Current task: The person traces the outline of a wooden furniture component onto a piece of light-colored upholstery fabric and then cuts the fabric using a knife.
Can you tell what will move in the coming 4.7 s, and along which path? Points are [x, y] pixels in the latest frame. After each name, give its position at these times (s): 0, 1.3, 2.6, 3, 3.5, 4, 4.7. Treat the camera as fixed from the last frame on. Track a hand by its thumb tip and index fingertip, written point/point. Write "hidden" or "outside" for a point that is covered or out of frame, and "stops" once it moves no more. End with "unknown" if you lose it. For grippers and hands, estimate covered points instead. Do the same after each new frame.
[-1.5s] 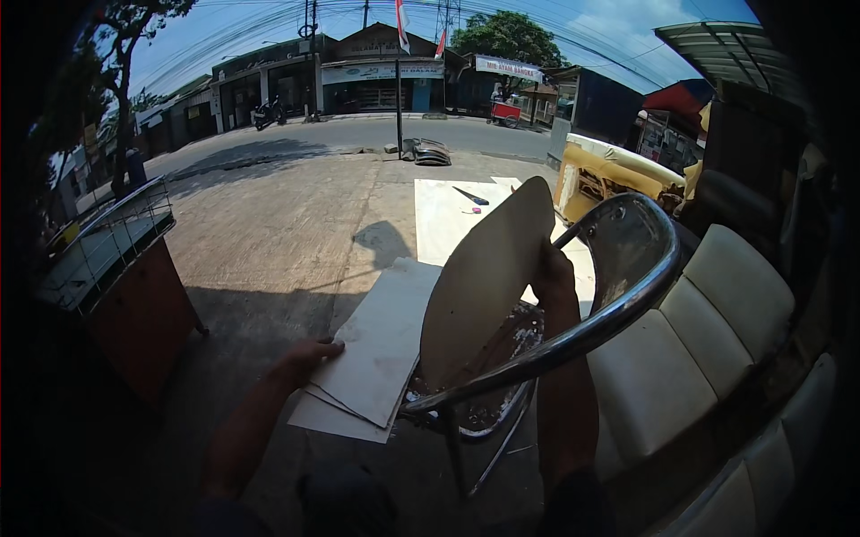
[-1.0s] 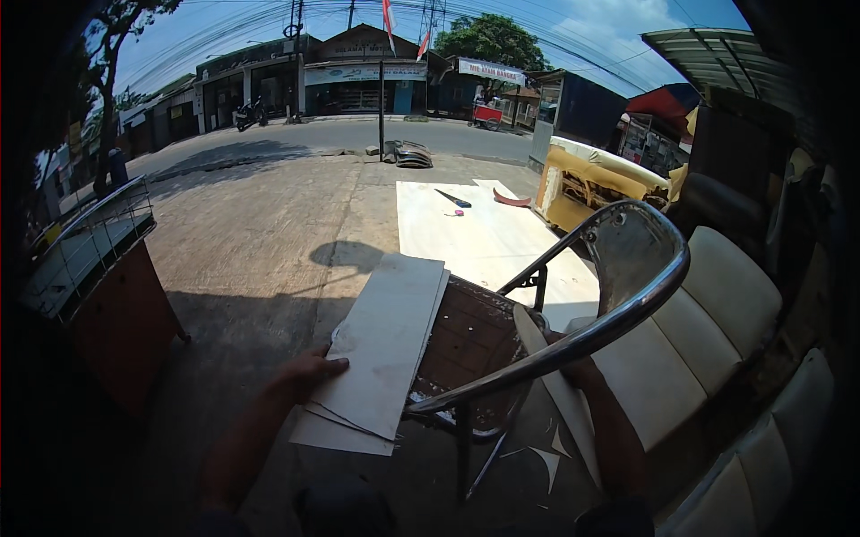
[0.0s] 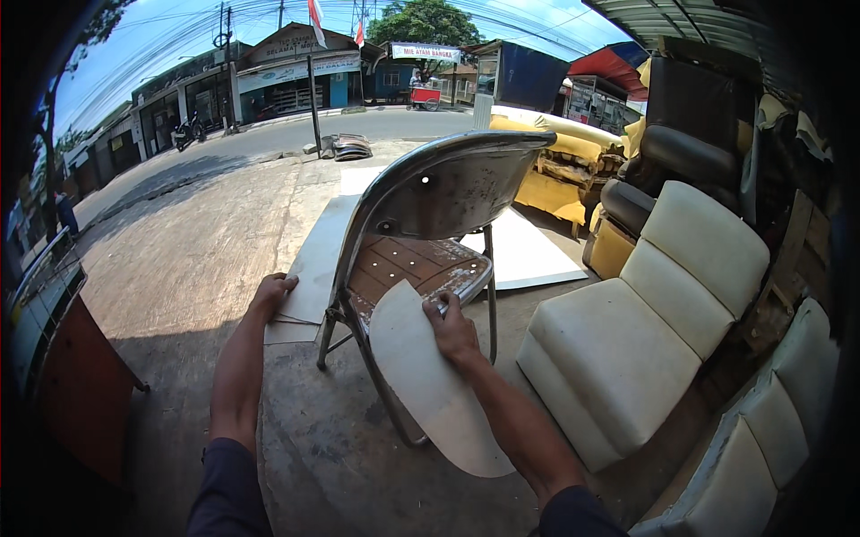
curved plywood template: [433, 381] [449, 472] [433, 475] stops
stack of rectangular pale sheets: [314, 266] [439, 476] [428, 479] stops
left hand: [296, 279]/[287, 279] [380, 478]/[374, 475] [369, 498]/[363, 466] [370, 499]/[364, 470] [371, 498]/[371, 480] stops
right hand: [425, 304]/[445, 295] [508, 490]/[502, 492] [502, 506]/[511, 484] [506, 502]/[510, 485] stops

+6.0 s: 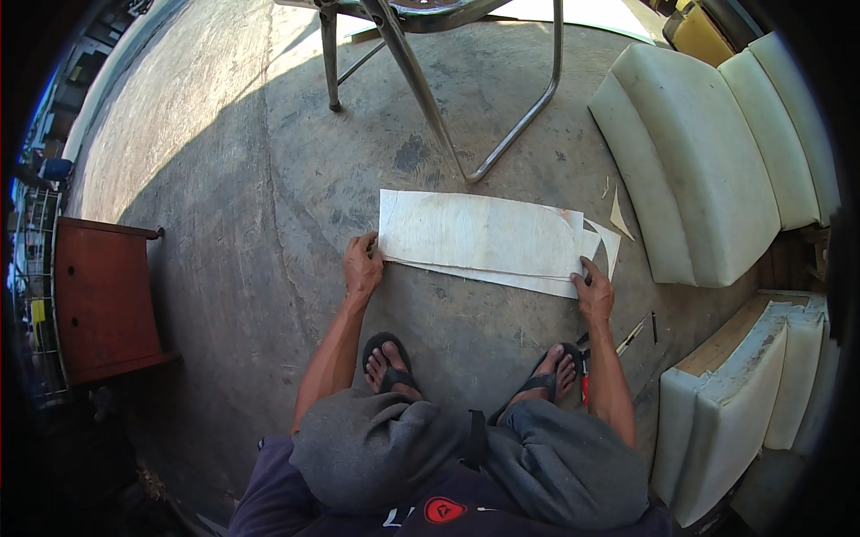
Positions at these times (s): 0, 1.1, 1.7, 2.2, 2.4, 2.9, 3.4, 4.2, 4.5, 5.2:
black pen: [654, 326] [654, 326] [654, 326] [654, 326] [654, 326] [654, 326] [654, 326] [603, 254] [544, 202] [545, 203]
left hand: [382, 251]/[376, 233] [383, 256]/[379, 239] [386, 255]/[380, 240] [437, 252]/[445, 229] [472, 256]/[496, 233] [464, 258]/[502, 227] [468, 245]/[510, 233] [490, 261]/[535, 255] [498, 262]/[539, 256] [500, 265]/[541, 257]
right hand: [573, 277]/[582, 260] [581, 282]/[597, 258] [575, 280]/[592, 257] [580, 280]/[594, 260] [579, 281]/[592, 260] [585, 289]/[596, 271] [637, 360]/[642, 354] [590, 246]/[585, 243] [533, 204]/[531, 203] [535, 207]/[534, 207]

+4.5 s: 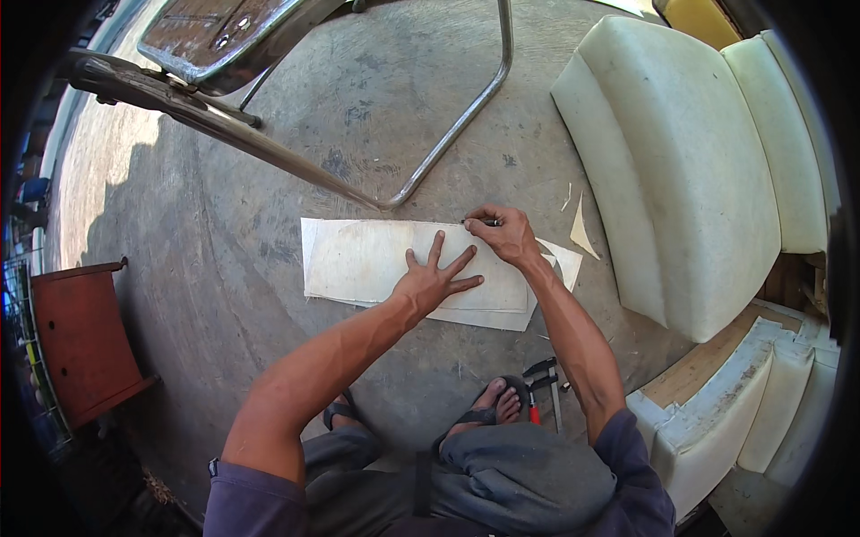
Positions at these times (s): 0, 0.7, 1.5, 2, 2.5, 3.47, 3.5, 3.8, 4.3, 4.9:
black pen: [484, 222] [487, 220] [545, 309] [533, 323] [533, 330] [516, 335] [544, 343] [607, 372] hidden hidden
utility knife: [586, 367] [586, 367] [586, 367] [586, 367] [586, 367] [586, 367] [586, 367] [586, 367] [570, 279] [534, 250]
left hand: [434, 287]/[482, 279] [437, 290]/[485, 279] [420, 288]/[476, 277] [428, 280]/[479, 273] [432, 282]/[481, 273] [433, 286]/[482, 278] [431, 284]/[480, 276] [428, 281]/[475, 274] [429, 287]/[475, 278] [426, 295]/[474, 300]
right hand: [471, 224]/[471, 220] [476, 225]/[478, 222] [531, 304]/[534, 303] [525, 312]/[530, 308] [529, 313]/[534, 311] [509, 325]/[516, 317] [537, 327]/[543, 321] [592, 360]/[607, 362] [555, 286]/[562, 274] [523, 266]/[527, 264]

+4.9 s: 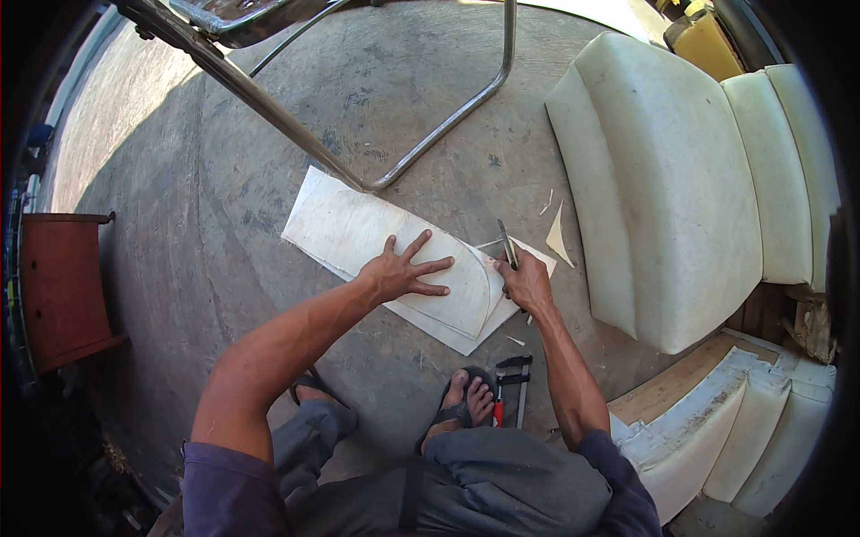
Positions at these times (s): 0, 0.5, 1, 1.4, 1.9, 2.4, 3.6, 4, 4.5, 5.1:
utility knife: [509, 248] [501, 291] [511, 294] [517, 298] [512, 309] [490, 267] [465, 253] [469, 257] [487, 272] [490, 308]
left hand: [398, 282]/[445, 294] [389, 288]/[439, 307] [392, 292]/[438, 305] [396, 293]/[440, 302] [390, 301]/[430, 311] [399, 295]/[443, 298] [404, 318]/[448, 303] unknown
right hand: [497, 265]/[502, 264] [490, 297]/[499, 286] [487, 311]/[513, 296] [495, 317]/[516, 299] [500, 314]/[500, 300] [490, 284]/[495, 269] [482, 268]/[481, 261] [485, 272]/[485, 265] [494, 288]/[495, 281] [492, 326]/[497, 317]

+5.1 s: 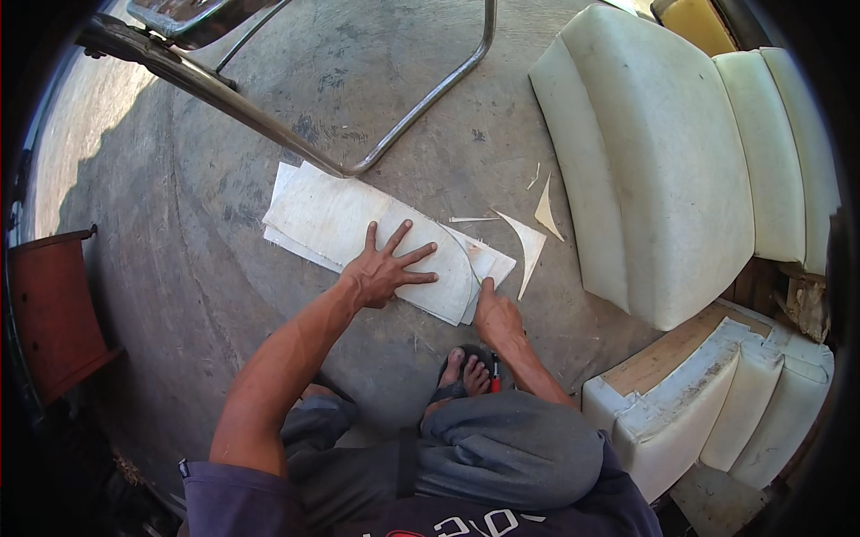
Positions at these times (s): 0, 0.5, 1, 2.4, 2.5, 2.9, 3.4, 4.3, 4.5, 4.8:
utility knife: [481, 283] [474, 300] [464, 319] [457, 227] [456, 227] [464, 233] [478, 251] [479, 304] [471, 323] [510, 267]
right hand: [484, 302]/[489, 292] [473, 318]/[479, 312] [460, 335]/[468, 330] [467, 242]/[470, 237] [470, 242]/[470, 237] [478, 249]/[477, 243] [491, 268]/[489, 260] [479, 321]/[484, 313] [470, 339]/[476, 331] [490, 276]/[504, 272]

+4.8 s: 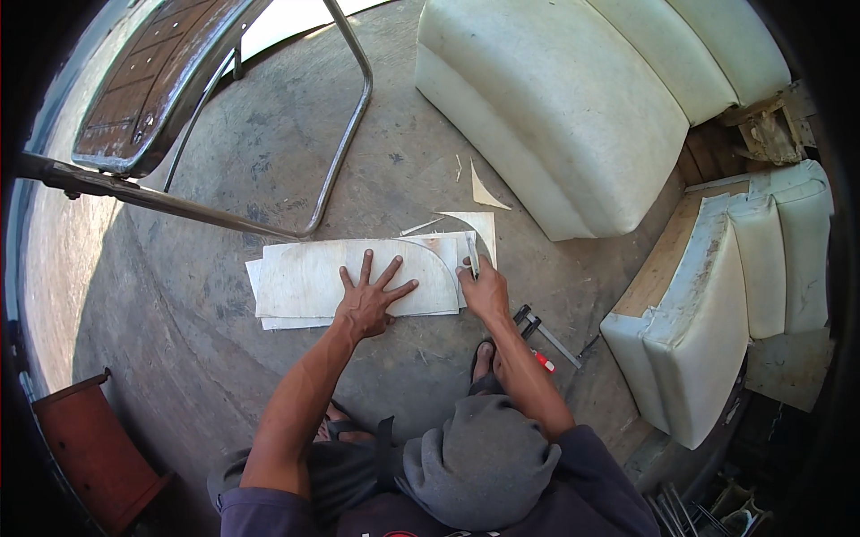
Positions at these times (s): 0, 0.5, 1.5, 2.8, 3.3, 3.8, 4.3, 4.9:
utility knife: [473, 256] [450, 229] [474, 280] [465, 286] [416, 240] [407, 234] stops
pale triangular offcut: hidden [434, 242] [537, 255] stops
left hand: [388, 323]/[416, 284] [388, 321]/[414, 282] [385, 325]/[411, 284] [386, 313]/[425, 286] [386, 312]/[427, 287] stops
right hand: [459, 272]/[471, 264] [434, 260]/[457, 235] [468, 291]/[469, 283] [461, 294]/[466, 283] [422, 246]/[427, 240] [416, 240]/[413, 236] stops

